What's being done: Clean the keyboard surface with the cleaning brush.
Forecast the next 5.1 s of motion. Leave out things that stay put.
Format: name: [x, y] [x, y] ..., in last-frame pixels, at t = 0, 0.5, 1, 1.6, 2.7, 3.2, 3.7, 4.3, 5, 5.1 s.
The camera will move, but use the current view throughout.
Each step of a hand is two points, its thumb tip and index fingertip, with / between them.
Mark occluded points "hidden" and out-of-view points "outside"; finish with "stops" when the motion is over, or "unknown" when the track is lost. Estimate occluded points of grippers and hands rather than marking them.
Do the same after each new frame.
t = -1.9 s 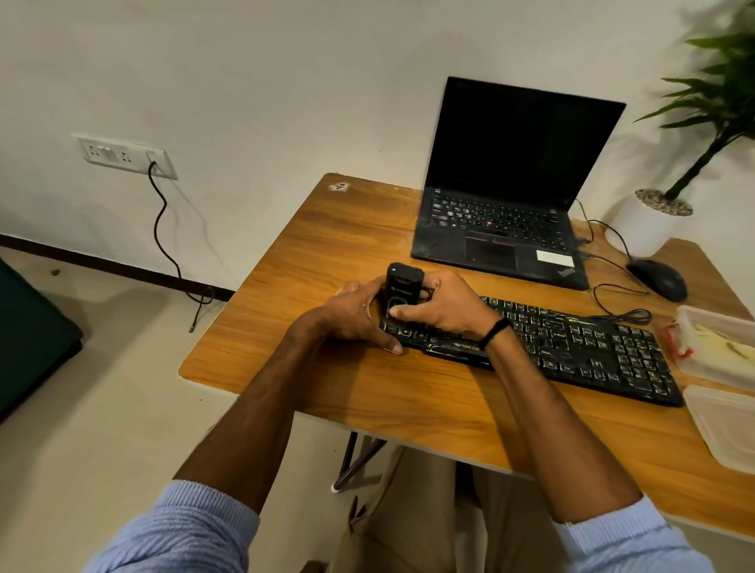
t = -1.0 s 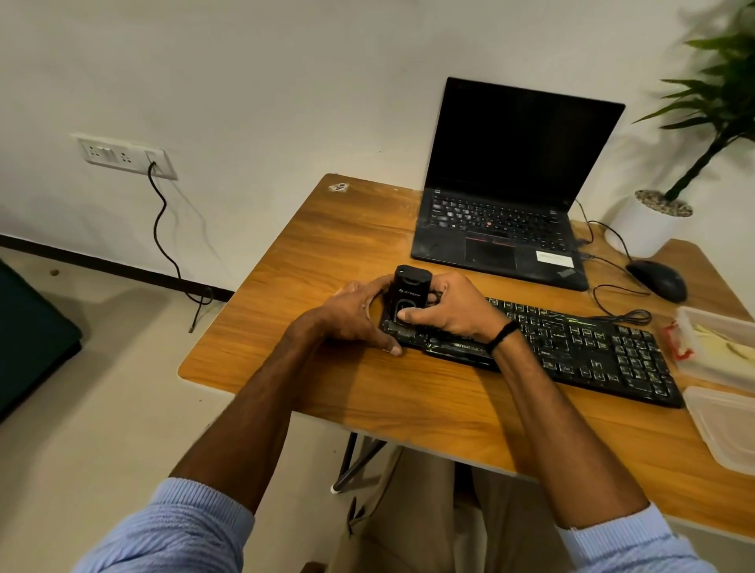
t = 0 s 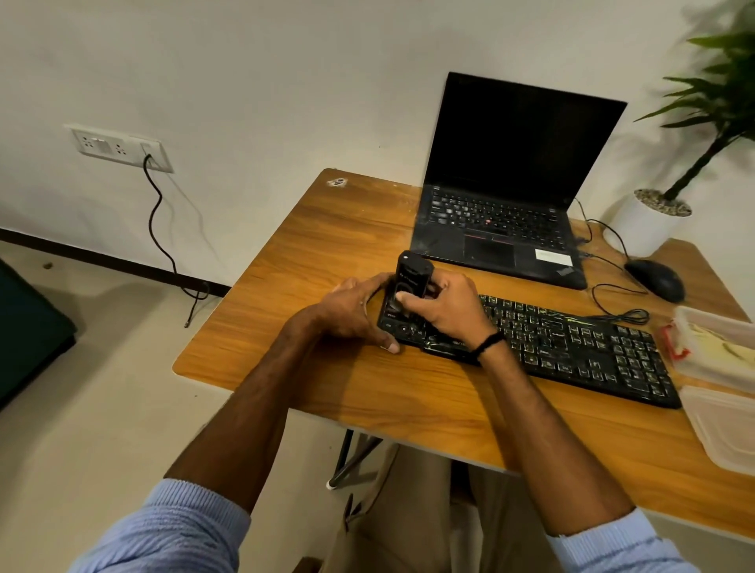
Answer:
black cleaning brush: [409, 281] [386, 275] [377, 285] [401, 261] [431, 292] [439, 291] [423, 301] [417, 275] [405, 280] [416, 265]
left hand: [396, 349]/[395, 273] [396, 346]/[392, 286] [398, 342]/[393, 292] [395, 343]/[386, 272] [401, 342]/[401, 276] stops
right hand: [399, 297]/[405, 283] [379, 294]/[384, 281] [374, 301]/[383, 292] [395, 279]/[400, 263] [421, 311]/[426, 289] [429, 307]/[434, 286] [415, 317]/[417, 295] [408, 293]/[412, 279] [403, 296]/[405, 276] [408, 284]/[414, 264]

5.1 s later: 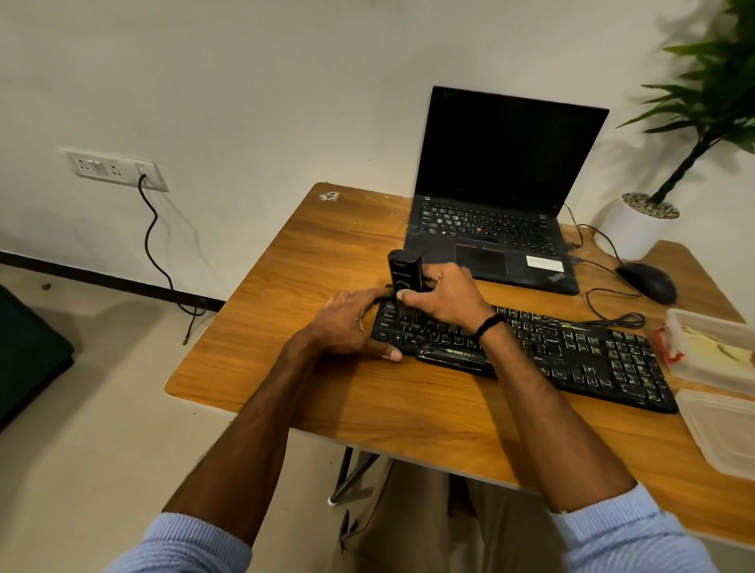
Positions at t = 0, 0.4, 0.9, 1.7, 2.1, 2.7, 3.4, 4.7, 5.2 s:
black cleaning brush: [406, 276] [396, 295] [399, 280] [392, 262] [426, 258] [428, 274] [422, 294] [416, 273] [421, 310]
left hand: [398, 354]/[391, 287] [401, 348]/[386, 289] [402, 351]/[378, 278] [403, 355]/[371, 270] [405, 348]/[374, 272] [425, 350]/[384, 289] [427, 357]/[398, 287] stops
right hand: [399, 296]/[404, 275] [395, 311]/[395, 291] [395, 295]/[400, 277] [385, 276]/[391, 264] [415, 264]/[429, 255] [420, 285]/[431, 271] [417, 306]/[422, 289] [407, 289]/[411, 275] [417, 324]/[414, 302]

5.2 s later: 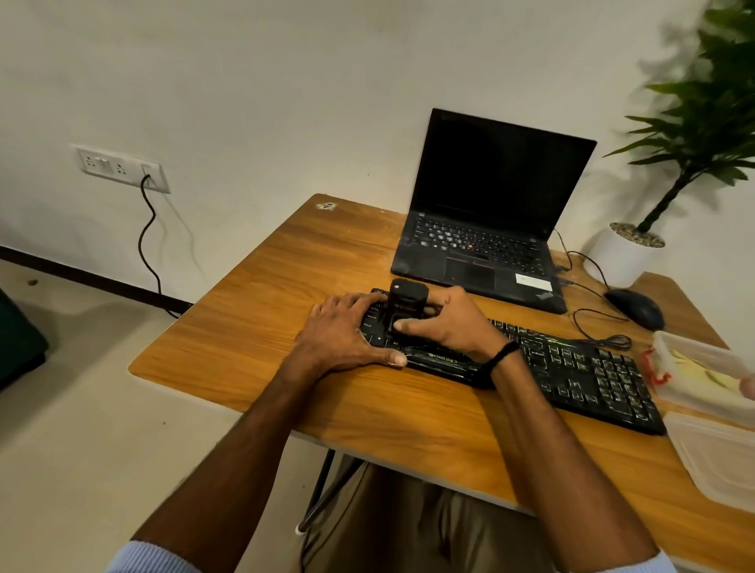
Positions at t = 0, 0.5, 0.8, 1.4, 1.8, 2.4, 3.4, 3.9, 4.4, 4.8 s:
black cleaning brush: [406, 310] [418, 313] [413, 327] [433, 324] [425, 342] [441, 343] [499, 350] [510, 361] [505, 351] [473, 314]
right hand: [400, 323]/[399, 302] [410, 325]/[414, 306] [407, 341]/[411, 319] [420, 342]/[425, 321] [418, 362]/[419, 337] [435, 363]/[438, 339] [489, 374]/[489, 350] [497, 383]/[501, 368] [494, 371]/[499, 354] [463, 322]/[467, 309]

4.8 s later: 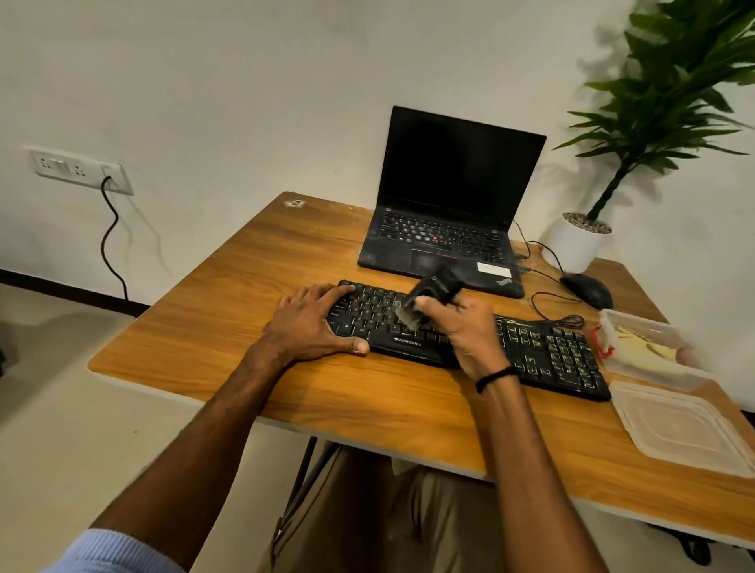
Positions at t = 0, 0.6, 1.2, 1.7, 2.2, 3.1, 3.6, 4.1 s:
black cleaning brush: [431, 297] [412, 301] [409, 300] [424, 278] [398, 279] [379, 289] [398, 274] [405, 272]
left hand: [369, 343]/[352, 283] [409, 353]/[371, 271] [409, 350]/[368, 268] [407, 345]/[365, 266] [406, 340]/[362, 261] [406, 343]/[359, 259] stops
right hand: [421, 304]/[425, 293] [403, 313]/[410, 295] [401, 315]/[403, 301] [409, 288]/[419, 277] [388, 291]/[394, 280] [372, 301]/[376, 287] [387, 283]/[394, 273] [394, 279]/[402, 269]

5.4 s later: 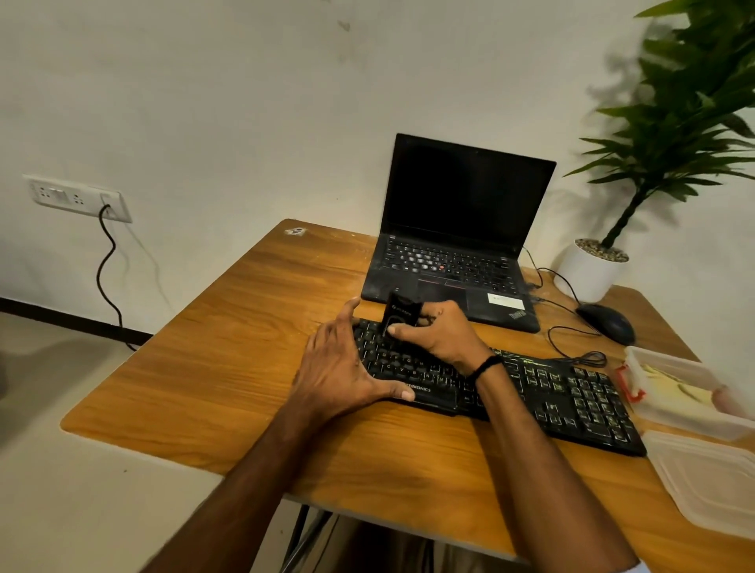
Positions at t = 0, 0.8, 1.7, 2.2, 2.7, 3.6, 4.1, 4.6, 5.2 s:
black cleaning brush: [399, 320] [459, 302] [439, 309] [440, 316] [419, 336] [444, 327] [452, 328] [443, 330] [434, 317]
left hand: [416, 392]/[356, 292] [439, 397]/[385, 303] [435, 397]/[383, 305] [435, 398]/[381, 313] stops
right hand: [392, 330]/[398, 316] [440, 302]/[454, 295] [421, 317]/[433, 293] [424, 322]/[436, 300] [409, 350]/[412, 328] [428, 341]/[436, 325] [437, 347]/[443, 329] [429, 343]/[437, 326] [418, 329]/[426, 311]

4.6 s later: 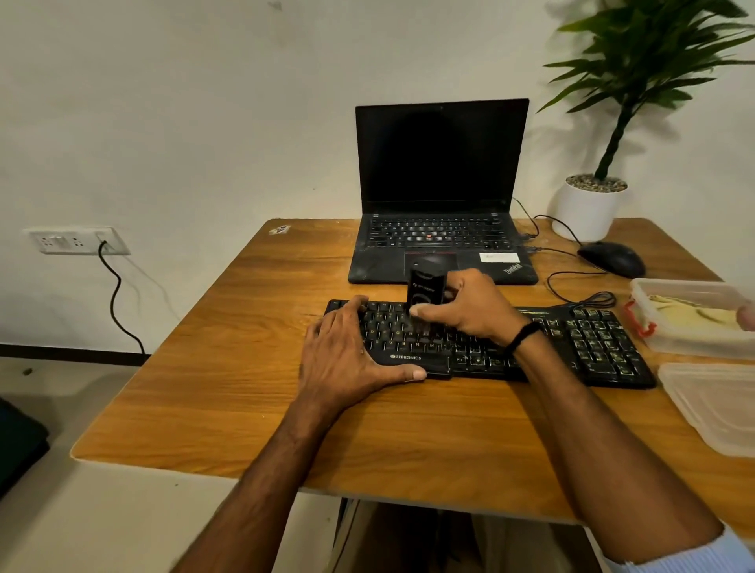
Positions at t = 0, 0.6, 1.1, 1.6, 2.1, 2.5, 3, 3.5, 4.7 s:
black cleaning brush: [425, 298] [415, 287] [386, 308] [385, 307] [440, 259] [414, 279] [437, 276] [433, 279] [439, 283]
left hand: [425, 369]/[363, 295] [425, 369]/[360, 292] [425, 366]/[361, 287] [424, 369]/[359, 288] [431, 371]/[370, 289] [441, 366]/[376, 285] stops
right hand: [412, 314]/[419, 295] [400, 302]/[407, 282] [378, 322]/[379, 308] [378, 321]/[379, 305] [427, 264]/[439, 253] [403, 291]/[411, 279] [423, 290]/[433, 273] [422, 293]/[432, 272] [430, 298]/[439, 278]

